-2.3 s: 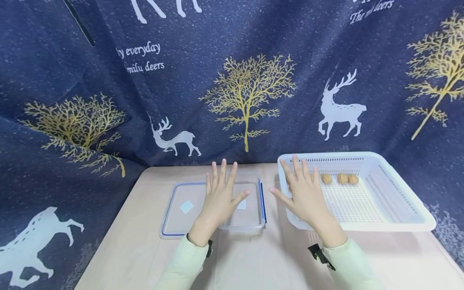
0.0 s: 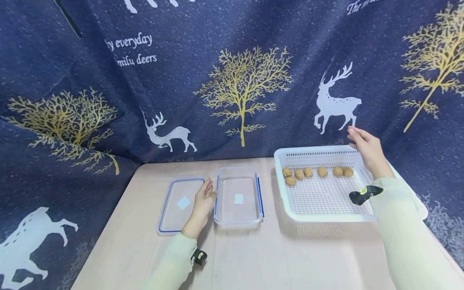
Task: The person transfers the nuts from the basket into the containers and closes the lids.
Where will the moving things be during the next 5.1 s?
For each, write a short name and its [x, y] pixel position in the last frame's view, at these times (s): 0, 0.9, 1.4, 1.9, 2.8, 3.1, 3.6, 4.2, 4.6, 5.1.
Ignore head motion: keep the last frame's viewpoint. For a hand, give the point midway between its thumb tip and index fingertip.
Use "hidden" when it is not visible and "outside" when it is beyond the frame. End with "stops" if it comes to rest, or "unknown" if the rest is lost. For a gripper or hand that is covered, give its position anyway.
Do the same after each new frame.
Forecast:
brown walnut: [348, 172] [348, 172] [348, 172] [348, 172] [349, 171] [349, 167] [347, 159] [341, 148] [332, 142] [311, 135]
right hand: [351, 129] [358, 146] [351, 157] [350, 167] [350, 171] [346, 165] [347, 156] [344, 146] [335, 140] [315, 133]

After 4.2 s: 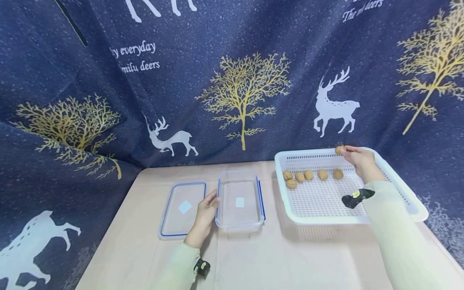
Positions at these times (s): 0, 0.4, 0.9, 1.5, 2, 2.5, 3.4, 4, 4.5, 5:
brown walnut: [340, 150] [331, 145] [310, 137] [276, 145] [247, 164] [230, 190] [226, 209] [226, 221] stops
right hand: [344, 148] [334, 143] [314, 135] [279, 143] [249, 163] [232, 189] [226, 208] [226, 212] [227, 207] [231, 197]

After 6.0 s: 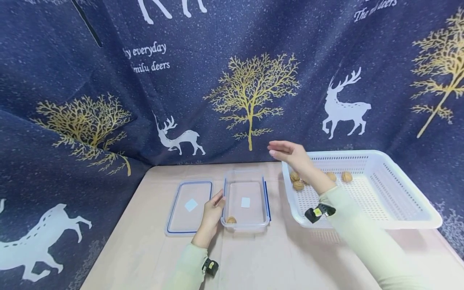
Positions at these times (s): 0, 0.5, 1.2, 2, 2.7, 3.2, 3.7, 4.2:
brown walnut: [298, 185] [298, 185] [298, 185] [298, 185] [298, 188] [296, 182] [294, 172] [291, 165]
right hand: [269, 148] [291, 142] [296, 166] [300, 180] [298, 189] [298, 182] [296, 172] [293, 165]

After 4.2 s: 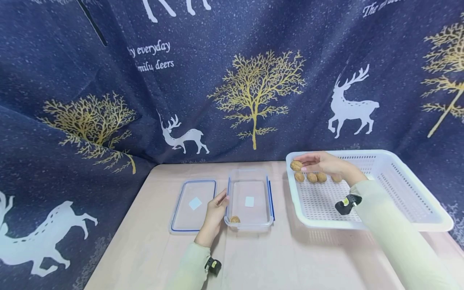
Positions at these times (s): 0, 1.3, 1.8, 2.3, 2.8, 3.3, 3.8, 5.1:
brown walnut: [296, 165] [264, 165] [252, 175] [245, 185] [239, 196] [237, 204] [237, 209] [236, 211]
right hand: [298, 165] [266, 166] [253, 175] [246, 185] [240, 198] [237, 205] [237, 210] [238, 202]

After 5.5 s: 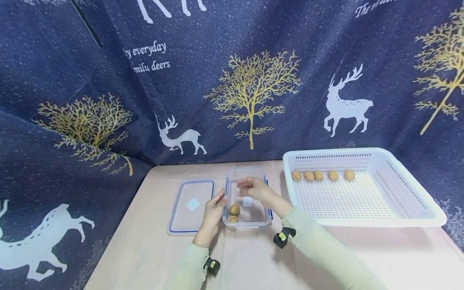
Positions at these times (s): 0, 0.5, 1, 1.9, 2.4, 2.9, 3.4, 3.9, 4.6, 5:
right hand: [236, 189] [244, 169] [256, 154] [288, 141] [310, 143] [332, 151] [345, 160] [350, 167] [346, 177] [345, 177]

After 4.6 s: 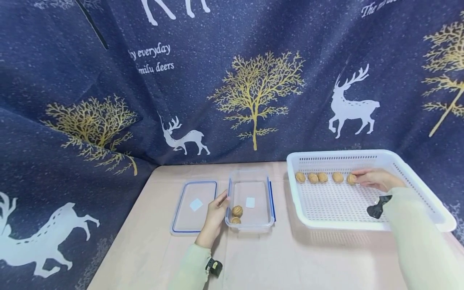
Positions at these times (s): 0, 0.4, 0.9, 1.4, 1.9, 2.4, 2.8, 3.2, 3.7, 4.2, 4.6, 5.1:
brown walnut: [352, 179] [351, 178] [350, 174] [345, 170] [336, 164] [322, 156] [315, 152] [307, 149] [289, 149] [267, 154] [252, 165] [245, 177]
right hand: [351, 179] [350, 179] [352, 174] [346, 169] [338, 165] [324, 155] [320, 152] [311, 148] [293, 147] [270, 153] [255, 164] [248, 176]

